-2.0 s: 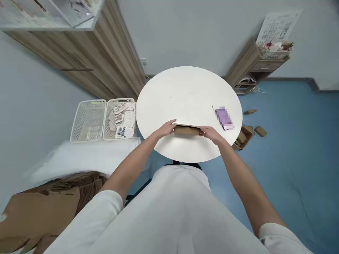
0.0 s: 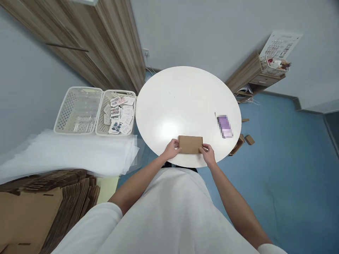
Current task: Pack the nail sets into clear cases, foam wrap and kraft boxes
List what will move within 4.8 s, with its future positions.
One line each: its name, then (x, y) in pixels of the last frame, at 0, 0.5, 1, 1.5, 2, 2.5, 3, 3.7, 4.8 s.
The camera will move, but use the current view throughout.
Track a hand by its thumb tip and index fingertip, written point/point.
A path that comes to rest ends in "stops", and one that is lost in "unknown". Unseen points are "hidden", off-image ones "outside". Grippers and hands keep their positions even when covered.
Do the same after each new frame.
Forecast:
small kraft cardboard box: (190, 145) (190, 144) (220, 151) (267, 151) hidden hidden hidden hidden hidden
left hand: (181, 148)/(179, 142) (182, 148)/(179, 140) (213, 152)/(209, 143) (264, 153)/(259, 144) (244, 152)/(237, 146) (191, 148)/(186, 143) (154, 158)/(148, 154) (120, 130)/(117, 126) (118, 117)/(121, 116)
right hand: (201, 148)/(203, 144) (200, 147)/(201, 143) (231, 154)/(228, 151) (273, 160)/(272, 158) (258, 157)/(257, 153) (210, 142)/(207, 139) (174, 151)/(171, 147) (133, 125)/(131, 123) (125, 108)/(124, 108)

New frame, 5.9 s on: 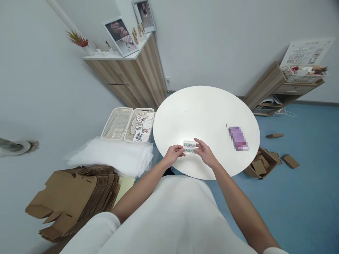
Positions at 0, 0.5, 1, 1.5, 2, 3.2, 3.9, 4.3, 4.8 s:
white card of blue-green press-on nails: (190, 147) (187, 149) (168, 146) (164, 142) (163, 140) (163, 136) stops
left hand: (185, 149)/(184, 150) (184, 157)/(182, 143) (165, 152)/(165, 141) (161, 147)/(161, 138) (160, 145)/(160, 137) (153, 153)/(153, 148) (120, 143)/(119, 140) (118, 131)/(115, 126) (121, 130)/(116, 125)
right hand: (195, 149)/(194, 139) (192, 157)/(192, 142) (171, 151)/(171, 140) (167, 147)/(168, 138) (164, 145)/(169, 138) (173, 146)/(174, 143) (131, 135)/(132, 133) (123, 128)/(122, 126) (121, 126)/(121, 127)

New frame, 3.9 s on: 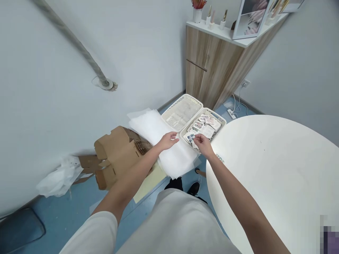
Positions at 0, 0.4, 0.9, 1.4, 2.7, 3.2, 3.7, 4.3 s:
clear hinged plastic case: hidden hidden hidden (181, 118) (269, 228) (261, 225) (274, 237) (285, 245)
left hand: (179, 140)/(178, 134) (177, 119)/(176, 112) (179, 118)/(177, 110) (179, 119)/(177, 111) (260, 223)/(256, 213) (252, 221)/(248, 213) (266, 235)/(259, 225) outside/(280, 226)
right hand: (195, 141)/(195, 137) (183, 121)/(183, 117) (182, 116)/(181, 116) (187, 118)/(186, 115) (289, 246)/(284, 236) (280, 239)/(277, 233) outside/(282, 243) outside/(293, 246)

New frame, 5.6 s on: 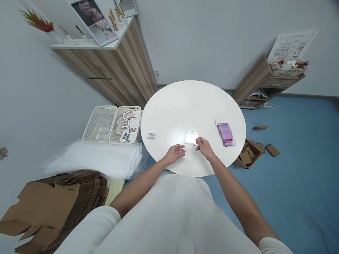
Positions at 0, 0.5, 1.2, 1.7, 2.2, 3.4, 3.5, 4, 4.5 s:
white card of blue-green press-on nails: (151, 135) (151, 135) (151, 135) (151, 135) (151, 135) (152, 137) (152, 137) (162, 140) (186, 148)
left hand: (185, 155)/(184, 148) (185, 153)/(182, 147) (185, 156)/(184, 149) (184, 156)/(182, 149) (171, 152)/(169, 146) (150, 142)/(148, 136) (150, 142)/(148, 136) (158, 145)/(160, 139) (180, 154)/(184, 150)
right hand: (197, 139)/(194, 142) (194, 156)/(195, 149) (193, 157)/(194, 150) (195, 155)/(196, 149) (193, 147)/(193, 143) (154, 141)/(157, 137) (154, 140)/(156, 137) (166, 143)/(168, 140) (191, 153)/(192, 148)

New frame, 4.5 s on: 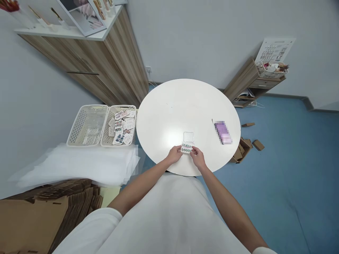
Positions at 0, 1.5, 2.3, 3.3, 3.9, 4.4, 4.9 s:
white card of blue-green press-on nails: (186, 148) (190, 148) (194, 148) (197, 149) (197, 150) (190, 150) (164, 141)
clear hinged plastic case: (188, 142) (189, 144) (194, 145) (197, 148) (196, 149) (190, 150) (164, 141)
left hand: (181, 155)/(184, 150) (183, 153)/(184, 153) (190, 150)/(188, 147) (192, 151)/(190, 148) (193, 153)/(190, 150) (186, 154)/(183, 151) (161, 147)/(159, 141)
right hand: (191, 153)/(192, 147) (196, 149)/(194, 143) (200, 141)/(198, 141) (205, 148)/(203, 143) (203, 153)/(202, 147) (195, 154)/(196, 147) (168, 145)/(170, 139)

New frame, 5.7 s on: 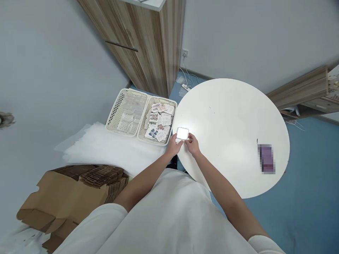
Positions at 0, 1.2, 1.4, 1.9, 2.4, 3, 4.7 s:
left hand: (182, 141)/(178, 134) (177, 161)/(175, 154) (177, 173)/(174, 166) (163, 180)/(160, 172) (127, 187)/(116, 176) (140, 172)/(137, 165) unknown
right hand: (186, 141)/(189, 133) (194, 159)/(193, 154) (192, 162)/(190, 159) (172, 167)/(171, 162) (134, 174)/(134, 161) (144, 163)/(143, 164) (138, 179)/(138, 175)

